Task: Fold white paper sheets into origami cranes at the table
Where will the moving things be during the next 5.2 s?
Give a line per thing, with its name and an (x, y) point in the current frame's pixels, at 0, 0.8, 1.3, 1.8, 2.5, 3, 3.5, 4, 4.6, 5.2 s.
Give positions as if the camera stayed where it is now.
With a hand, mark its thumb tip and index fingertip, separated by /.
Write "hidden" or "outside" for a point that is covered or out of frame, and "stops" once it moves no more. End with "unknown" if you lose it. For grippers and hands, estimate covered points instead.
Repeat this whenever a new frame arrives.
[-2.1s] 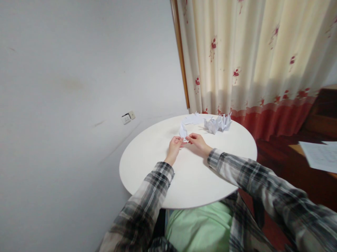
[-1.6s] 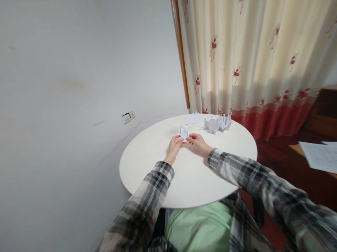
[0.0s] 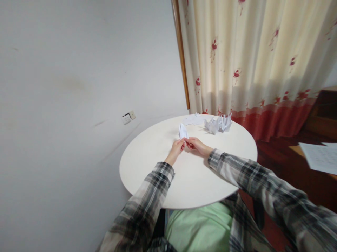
white paper origami crane: (183, 132) (183, 132) (184, 134) (183, 134) (187, 135) (189, 137) (190, 136) (190, 141) stops
left hand: (185, 138)/(184, 146) (185, 137)/(184, 146) (185, 137)/(185, 148) (184, 138)/(183, 147) (188, 142)/(188, 145) (189, 147)/(191, 148) (191, 145)/(191, 152) (194, 147)/(193, 151) (190, 144)/(190, 146) (185, 139)/(186, 142)
right hand: (185, 139)/(187, 145) (185, 138)/(189, 145) (187, 137)/(193, 145) (187, 138)/(193, 145) (184, 142)/(184, 144) (185, 145)/(183, 141) (186, 141)/(184, 144) (187, 135)/(185, 139) (191, 132)/(187, 135) (192, 133)/(194, 137)

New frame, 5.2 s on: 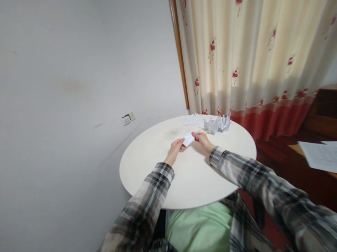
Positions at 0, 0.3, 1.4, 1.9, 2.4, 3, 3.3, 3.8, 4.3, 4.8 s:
left hand: (185, 139)/(186, 143) (185, 140)/(186, 143) (182, 140)/(182, 140) (183, 141)/(183, 141) (183, 142)/(182, 141) (188, 141)/(184, 142) (184, 140)/(184, 141) (184, 140)/(181, 137) (187, 143)/(186, 143) (191, 147)/(190, 146)
right hand: (191, 133)/(193, 137) (193, 130)/(192, 136) (186, 142)/(186, 142) (186, 142)/(188, 142) (186, 141)/(188, 142) (187, 141)/(190, 142) (187, 141)/(189, 142) (187, 141)/(188, 138) (186, 142)/(188, 141) (184, 143)/(181, 143)

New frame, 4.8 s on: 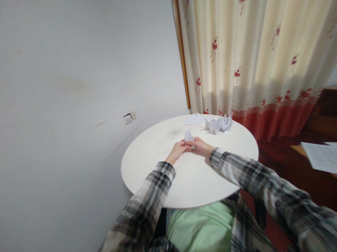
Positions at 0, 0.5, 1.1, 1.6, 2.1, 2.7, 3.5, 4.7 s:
white paper origami crane: (189, 137) (190, 137) (191, 141) (191, 144) (189, 139) stops
left hand: (192, 147)/(191, 146) (193, 146)/(191, 146) (194, 148)/(193, 147) (194, 149)/(193, 148) (187, 140)/(186, 142) (185, 140)/(186, 140) stops
right hand: (185, 143)/(182, 143) (185, 141)/(183, 139) (187, 137)/(185, 137) (190, 133)/(186, 135) (193, 131)/(191, 135) (191, 133)/(190, 136) (191, 133)/(190, 136) (193, 132)/(193, 135)

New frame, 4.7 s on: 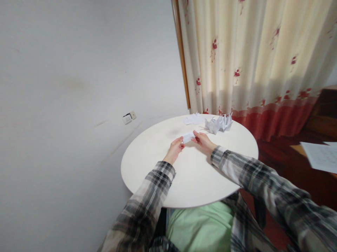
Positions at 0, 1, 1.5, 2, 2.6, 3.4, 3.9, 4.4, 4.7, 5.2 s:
right hand: (193, 131)/(193, 135) (189, 137)/(192, 139) (193, 133)/(192, 133) (191, 137)/(192, 136) (189, 141)/(189, 139) (189, 139)/(190, 138) (191, 138)/(191, 137) (189, 139)/(188, 139) (190, 137)/(190, 136) (188, 140)/(187, 137)

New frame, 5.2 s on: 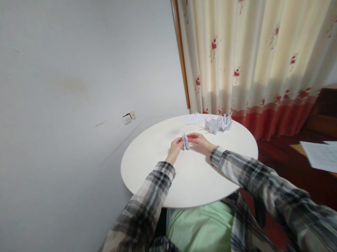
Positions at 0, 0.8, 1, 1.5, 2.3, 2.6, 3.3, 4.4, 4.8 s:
right hand: (188, 141)/(187, 137) (189, 143)/(188, 142) (189, 142)/(188, 142) (188, 140)/(188, 140) (189, 137)/(188, 138) (189, 141)/(189, 142) (189, 142)/(190, 143) (190, 139)/(190, 139) (190, 138)/(190, 139)

